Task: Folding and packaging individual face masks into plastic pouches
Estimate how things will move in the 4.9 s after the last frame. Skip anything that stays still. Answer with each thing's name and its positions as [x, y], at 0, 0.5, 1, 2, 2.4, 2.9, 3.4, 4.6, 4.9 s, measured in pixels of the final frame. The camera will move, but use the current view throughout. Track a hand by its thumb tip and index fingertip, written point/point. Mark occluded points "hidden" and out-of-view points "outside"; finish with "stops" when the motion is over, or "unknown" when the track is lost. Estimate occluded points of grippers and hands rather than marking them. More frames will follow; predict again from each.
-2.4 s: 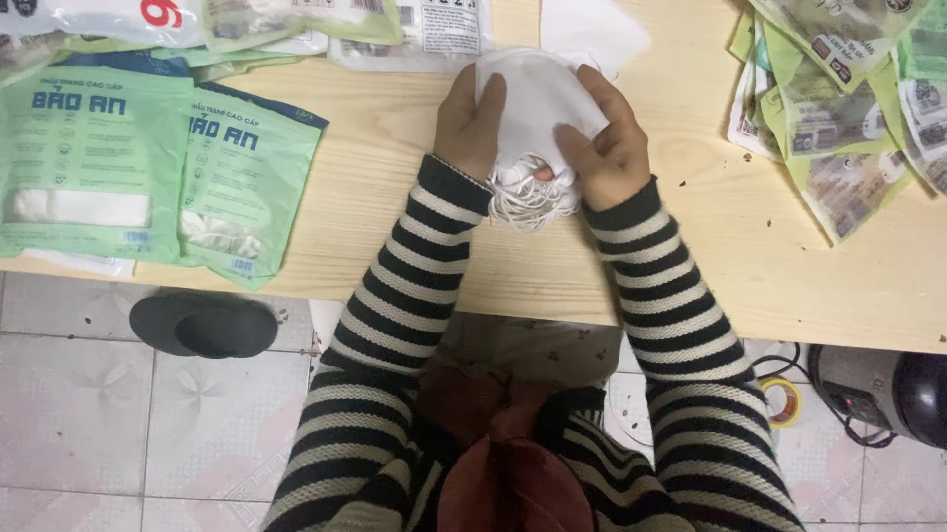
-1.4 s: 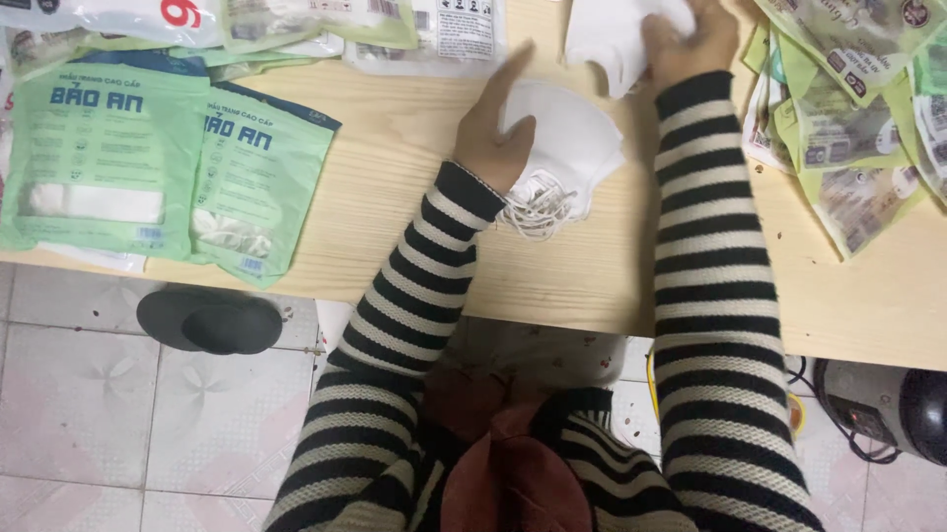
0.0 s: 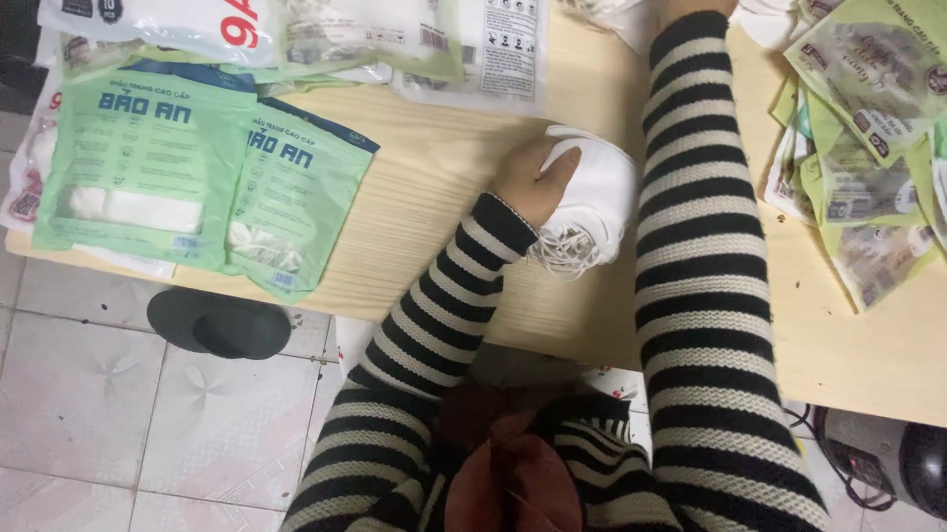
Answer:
stack of white face masks: [586, 192] [582, 193] [590, 191] [592, 203] [598, 203] [604, 199] [598, 207] [607, 203] [605, 203]
bundle of white face masks: hidden [609, 33] [663, 89] [724, 151] [829, 168] stops
white folded face mask: hidden hidden hidden hidden [714, 125] [711, 187] [625, 197] [617, 192] [612, 192]
left hand: [573, 149]/[581, 147] [572, 149]/[581, 145] [571, 151]/[582, 151] [577, 161]/[584, 166] [571, 150]/[575, 141] [577, 149]/[591, 144] [580, 146]/[594, 156] [573, 138]/[587, 164] [587, 145]/[601, 146]

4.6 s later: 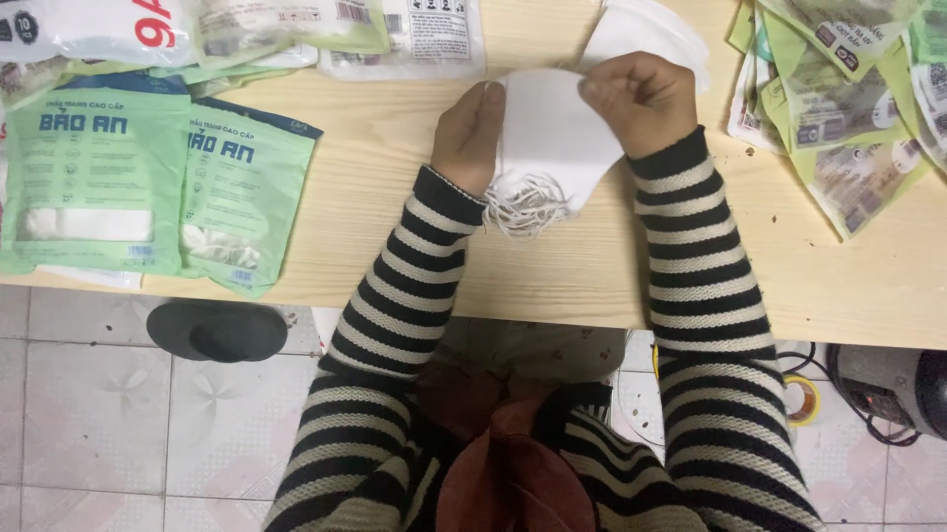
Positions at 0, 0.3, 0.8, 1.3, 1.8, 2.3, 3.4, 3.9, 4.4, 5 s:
stack of white face masks: [542, 151] [540, 151] [549, 148] [555, 160] [552, 156] [528, 165] [555, 151] [540, 127] [548, 149] [538, 150]
white folded face mask: hidden hidden hidden [640, 58] [652, 50] [588, 125] [565, 134] hidden hidden hidden
white folded face mask: hidden hidden hidden hidden hidden hidden hidden hidden [642, 58] [627, 92]
left hand: [493, 87]/[518, 114] [506, 91]/[530, 93] [506, 100]/[523, 84] [523, 136]/[539, 86] [525, 132]/[539, 121] [497, 80]/[536, 114] [518, 103]/[526, 78] [469, 78]/[487, 81] [503, 101]/[524, 94] [501, 100]/[519, 102]
right hand: [579, 81]/[587, 82] [571, 87]/[575, 92] [635, 78]/[692, 27] [638, 77]/[677, 48] [715, 22]/[721, 29] [623, 81]/[629, 69] [598, 90]/[606, 89] [642, 75]/[694, 34] [643, 77]/[683, 61] [664, 57]/[681, 55]

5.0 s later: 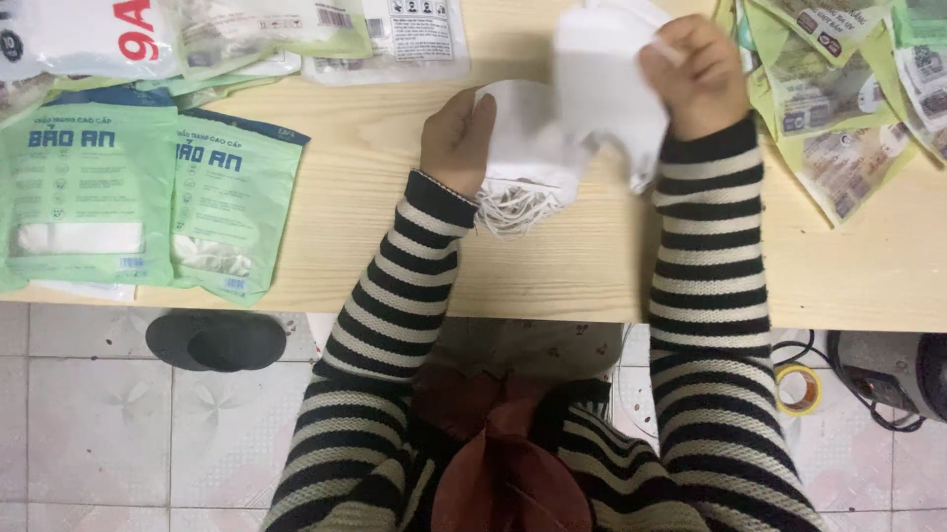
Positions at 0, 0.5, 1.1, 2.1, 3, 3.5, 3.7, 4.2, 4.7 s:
stack of white face masks: [524, 148] [536, 148] [543, 147] [539, 150] [549, 151] [543, 154] [521, 161] [542, 156] [527, 161]
white folded face mask: [610, 86] [542, 128] hidden hidden hidden hidden hidden hidden hidden
white folded face mask: hidden hidden [627, 49] [548, 129] hidden hidden hidden hidden hidden
white folded face mask: hidden hidden hidden hidden [628, 56] [654, 66] [587, 119] [559, 145] [604, 105]
left hand: [485, 99]/[503, 100] [487, 95]/[509, 99] [494, 103]/[513, 95] [492, 95]/[515, 99] [508, 127]/[525, 103] [508, 119]/[525, 112] [504, 100]/[528, 99] [512, 114]/[525, 116] [501, 118]/[507, 114]
right hand: [645, 50]/[661, 47] [569, 89]/[588, 93] [629, 70]/[676, 28] [579, 89]/[590, 97] [680, 56]/[680, 37] [699, 21]/[726, 18] [624, 68]/[638, 68] [567, 117]/[584, 110] [648, 64]/[657, 66]

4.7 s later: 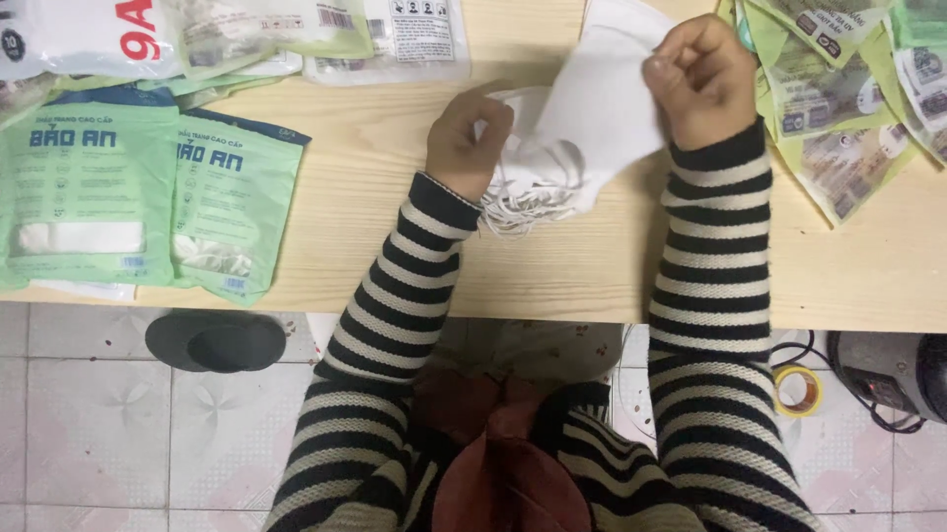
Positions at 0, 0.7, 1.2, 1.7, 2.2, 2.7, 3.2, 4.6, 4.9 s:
stack of white face masks: [527, 160] [503, 125] [471, 99] [516, 127] [515, 126] [513, 124] [510, 124] [533, 142] [527, 132]
bundle of white face masks: [624, 18] [624, 18] [624, 18] [599, 56] stops
white folded face mask: hidden hidden hidden hidden [606, 114] [601, 88] [622, 74] [545, 133] hidden
left hand: [501, 116]/[507, 113] [418, 82]/[418, 57] [391, 77]/[412, 78] [450, 83]/[468, 82] [449, 81]/[468, 80] [453, 79]/[468, 78] [452, 79]/[471, 75] [499, 104]/[515, 80] [487, 95]/[505, 76]
right hand: [647, 63]/[656, 64] [526, 175]/[529, 81] [569, 121]/[586, 28] [574, 146]/[614, 40] [602, 99]/[628, 58] [622, 75]/[630, 63] [685, 36]/[685, 38] [591, 86]/[590, 85] [614, 111]/[656, 67]

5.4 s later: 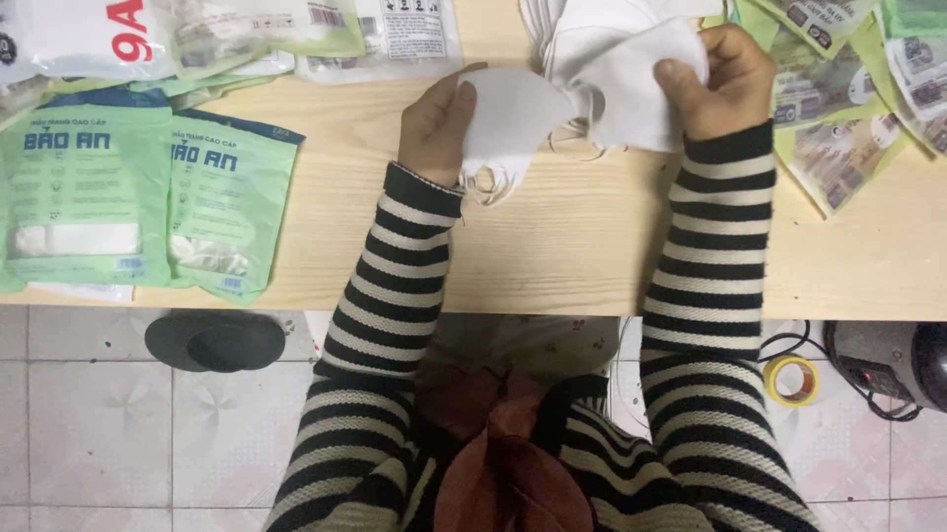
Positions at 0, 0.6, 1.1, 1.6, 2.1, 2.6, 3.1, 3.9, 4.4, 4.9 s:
stack of white face masks: [509, 124] [528, 164] [532, 154] [516, 132] [497, 124] [494, 125] [494, 141] [514, 139] [502, 131] [512, 155]
white folded face mask: [639, 86] [547, 161] [543, 148] hidden hidden hidden hidden hidden hidden hidden
white folded face mask: hidden hidden hidden [595, 79] [632, 67] [615, 74] [537, 138] hidden hidden hidden
white folded face mask: hidden hidden hidden hidden hidden hidden hidden [598, 76] [646, 58] [532, 151]
left hand: [468, 91]/[485, 70] [508, 111]/[535, 107] [508, 114]/[528, 100] [471, 94]/[490, 73] [457, 87]/[472, 65] [454, 85]/[472, 71] [470, 92]/[496, 80] [479, 103]/[493, 81] [467, 95]/[483, 73] [481, 104]/[508, 90]
right hand: [659, 63]/[679, 64] [540, 136]/[558, 135] [564, 94]/[571, 96] [609, 85]/[635, 52] [674, 30]/[697, 35] [660, 40]/[653, 30] [555, 94]/[559, 102] [594, 78]/[620, 51] [684, 29]/[687, 30] [538, 113]/[550, 116]

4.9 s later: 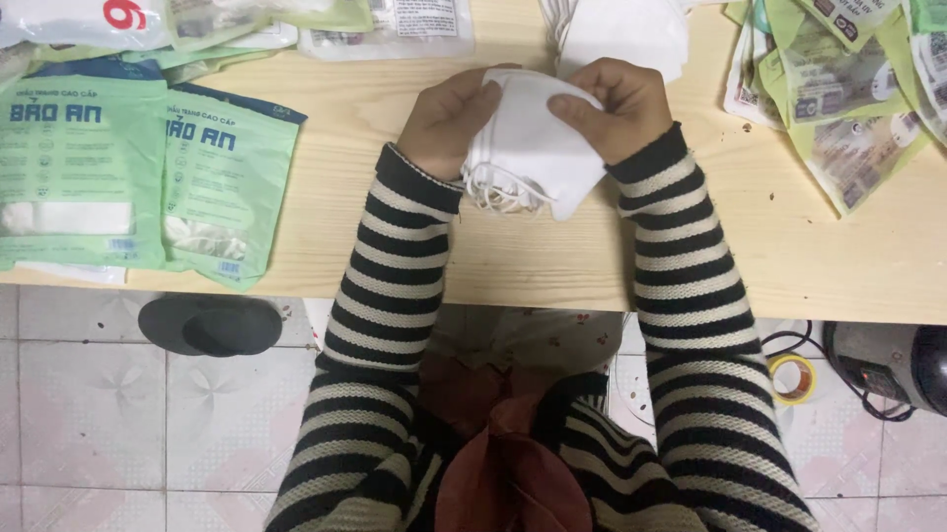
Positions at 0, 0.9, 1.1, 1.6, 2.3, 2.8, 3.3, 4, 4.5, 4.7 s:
stack of white face masks: [524, 142] [532, 140] [531, 139] [499, 138] [528, 140] [533, 138] [530, 138] [510, 142] [522, 142] [525, 141]
white folded face mask: hidden [606, 50] [604, 54] [561, 125] [540, 134] hidden hidden hidden hidden hidden
white folded face mask: hidden hidden hidden hidden hidden [610, 42] [609, 40] [589, 109] [537, 137] [536, 137]
right hand: [552, 98]/[565, 102] [607, 66]/[649, 12] [649, 25]/[652, 29] [584, 78]/[591, 77] [552, 92]/[564, 91] [618, 39]/outside [612, 58]/outside [626, 50]/[632, 42] [549, 95]/[562, 94] [544, 95]/[561, 97]

